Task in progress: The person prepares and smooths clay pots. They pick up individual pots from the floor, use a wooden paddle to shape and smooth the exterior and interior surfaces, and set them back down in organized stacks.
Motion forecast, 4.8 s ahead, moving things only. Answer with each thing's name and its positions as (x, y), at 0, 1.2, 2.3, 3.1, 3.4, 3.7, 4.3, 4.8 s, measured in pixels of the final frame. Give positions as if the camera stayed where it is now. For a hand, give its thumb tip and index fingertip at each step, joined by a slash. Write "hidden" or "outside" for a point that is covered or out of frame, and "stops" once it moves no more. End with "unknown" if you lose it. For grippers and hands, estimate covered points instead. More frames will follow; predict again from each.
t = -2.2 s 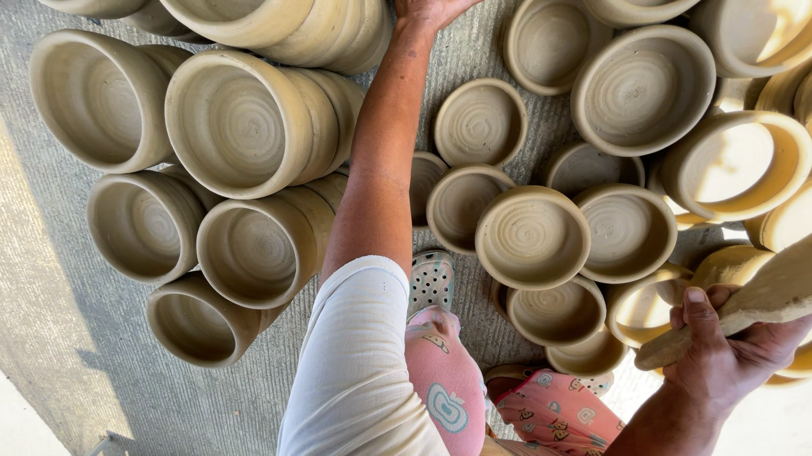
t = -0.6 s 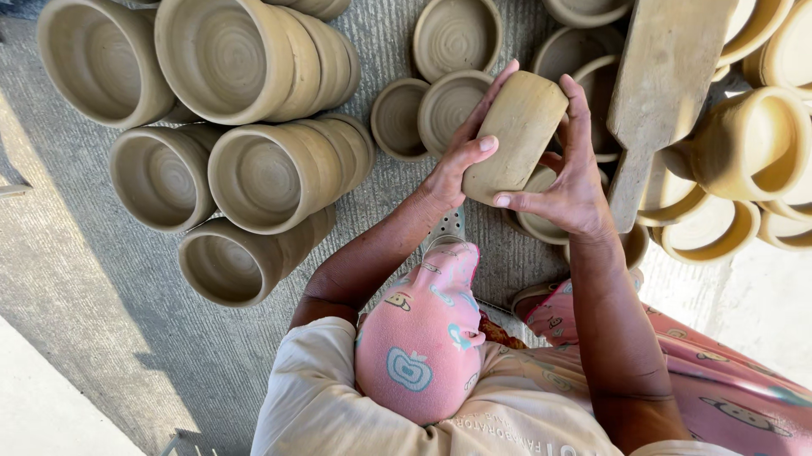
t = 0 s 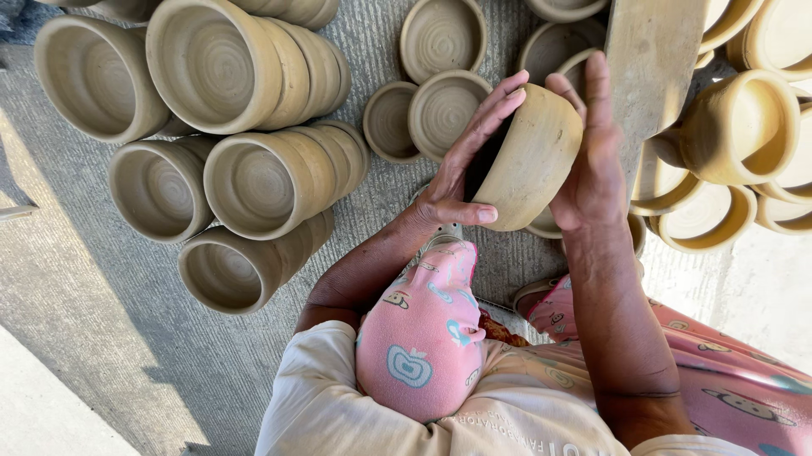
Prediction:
wooden paddle: (651, 63) (651, 63) (651, 63) (651, 63) (651, 63) (632, 33) (460, 65) (452, 58)
shallow round clay pot: (524, 157) (519, 147) (537, 152) (538, 151) (508, 108) (477, 63) (470, 60) (465, 66)
left hand: (495, 217)/(521, 101) (486, 145)/(525, 64) (500, 183)/(540, 74) (505, 186)/(541, 81) (431, 105)/(492, 41) (381, 70)/(454, 30) (382, 64)/(446, 28) (387, 64)/(444, 28)
right hand: (603, 130)/(594, 81) (509, 204)/(575, 99) (595, 143)/(617, 91) (599, 122)/(616, 107) (614, 124)/(666, 89) (592, 159)/(636, 107) (566, 192)/(602, 132) (533, 189)/(552, 124)

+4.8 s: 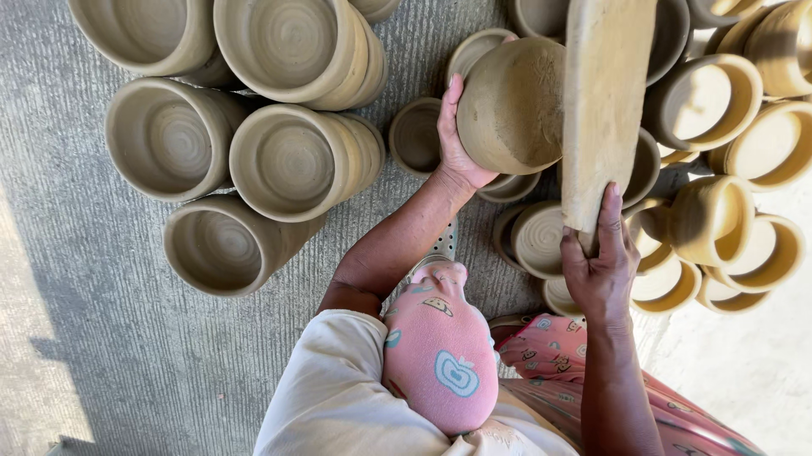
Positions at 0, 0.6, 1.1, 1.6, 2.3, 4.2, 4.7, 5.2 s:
wooden paddle: (606, 101) (742, 124) (585, 110) (533, 113) (587, 101) (658, 131) stops
shallow round clay pot: (518, 105) (521, 105) (512, 102) (525, 104) (523, 108) outside outside hidden
left hand: (457, 81)/(516, 67) (450, 62)/(542, 54) (450, 69)/(520, 59) (453, 77)/(516, 65) (465, 68)/(530, 65) outside outside (535, 69)/(484, 3)
right hand: (561, 233)/(599, 180) (634, 232)/(709, 192) (574, 237)/(615, 190) (548, 240)/(566, 185) (574, 216)/(608, 158) unknown

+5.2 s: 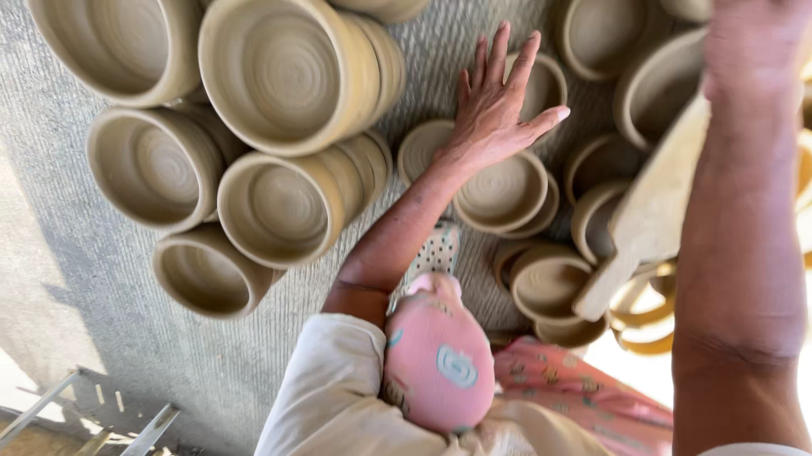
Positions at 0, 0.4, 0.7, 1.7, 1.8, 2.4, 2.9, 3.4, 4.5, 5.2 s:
shallow round clay pot: (500, 187) (500, 187) (500, 187) (633, 359) (634, 363) (599, 327) (588, 339) (618, 346) (596, 349) (596, 323)
left hand: (563, 107)/(517, 23) (510, 244)/(547, 160) (512, 224)/(543, 145) outside/(725, 407) outside/(722, 424) outside/(673, 362) outside/(658, 368) outside/(682, 364) outside/(676, 377) (606, 412)/(638, 342)

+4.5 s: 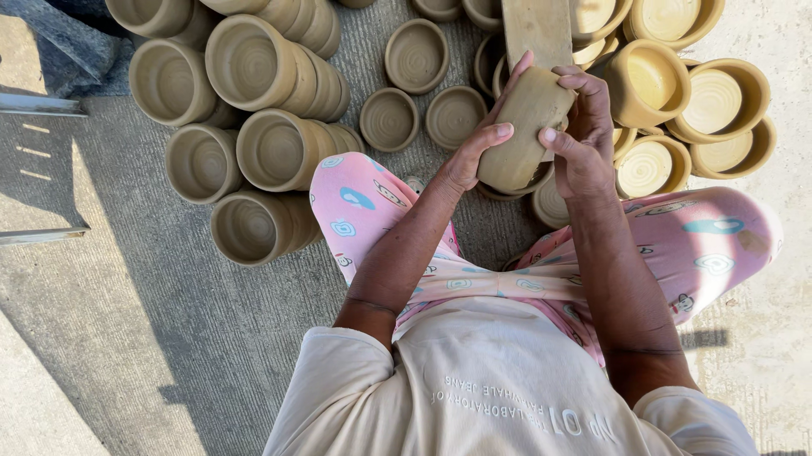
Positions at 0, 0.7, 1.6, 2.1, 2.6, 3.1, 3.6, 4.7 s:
wooden paddle: (538, 38) (538, 38) (538, 38) (538, 38) outside (473, 34) (651, 6) (475, 88)
shallow round clay pot: (525, 129) (522, 119) (469, 67) (451, 69) (451, 67) (469, 73) (486, 58) (486, 96)
left hand: (508, 126)/(524, 54) (501, 110)/(532, 88) (390, 74)/(438, 25) (362, 85)/(409, 38) (368, 78)/(416, 40) (387, 73)/(435, 37) (384, 60)/(463, 28) (409, 89)/(465, 61)
right hand: (539, 141)/(566, 83) (515, 164)/(565, 68) (748, 23)/(750, 21) (512, 135)/(551, 81) (569, 138)/(597, 65) (557, 170)/(548, 104) (610, 146)/(666, 65) (576, 203)/(556, 149)

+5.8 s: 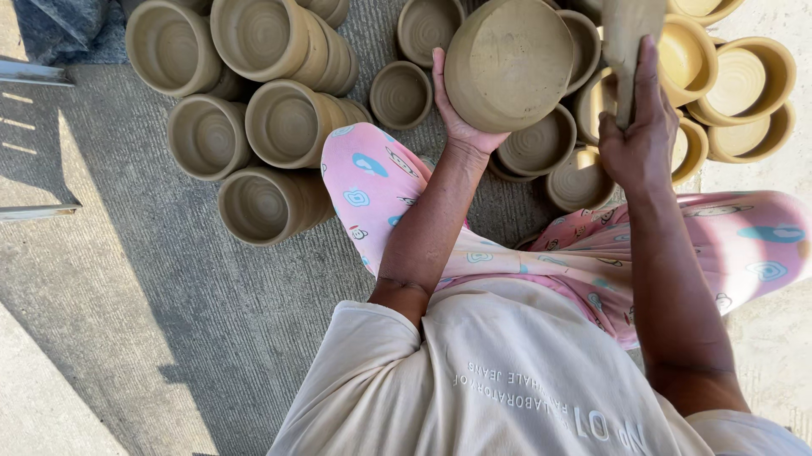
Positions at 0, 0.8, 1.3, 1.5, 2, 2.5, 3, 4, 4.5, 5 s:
wooden paddle: (631, 25) (597, 27) stops
shallow round clay pot: (510, 66) (509, 76) (525, 87) (522, 81) (545, 99) (547, 104) (509, 68) (517, 69) (520, 73) (506, 5)
left hand: (435, 56)/(492, 32) (434, 63)/(493, 37) (457, 64)/(516, 47) (451, 61)/(513, 41) (502, 102)/(541, 51) (504, 125)/(548, 34) (437, 71)/(486, 38) (438, 71)/(486, 36) (444, 73)/(494, 44) (431, 2)/outside
right hand: (599, 123)/(630, 65) (526, 114)/(583, 36) (585, 61)/(589, 52) (533, 140)/(600, 48) (542, 131)/(622, 42) (612, 66)/(627, 29) (570, 82)/(577, 43) (518, 123)/(582, 7) (569, 52)/(589, 42) (616, 45)/(619, 32)

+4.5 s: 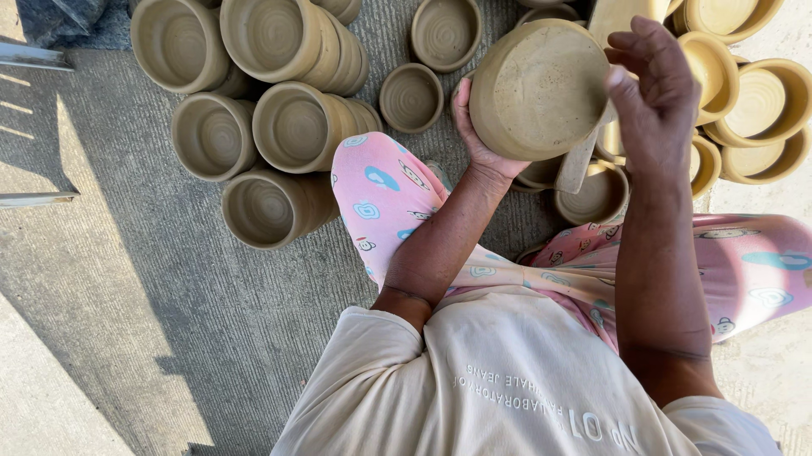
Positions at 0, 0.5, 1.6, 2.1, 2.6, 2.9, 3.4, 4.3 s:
shallow round clay pot: (539, 90) (531, 23) outside outside outside outside outside hidden
shallow round clay pot: (447, 32) (447, 32) (447, 32) (447, 32) (447, 32) (447, 32) (447, 14) (615, 126)
left hand: (461, 86)/(514, 58) (453, 16)/outside outside outside outside (488, 58)/outside (471, 42)/outside (597, 143)/(622, 43)
right hand: (595, 76)/(615, 66) (643, 70)/(647, 58) (641, 65)/(655, 44) (634, 69)/(645, 51) (618, 77)/(627, 64) (615, 78)/(625, 63) (608, 86)/(622, 62) (632, 143)/(680, 80)

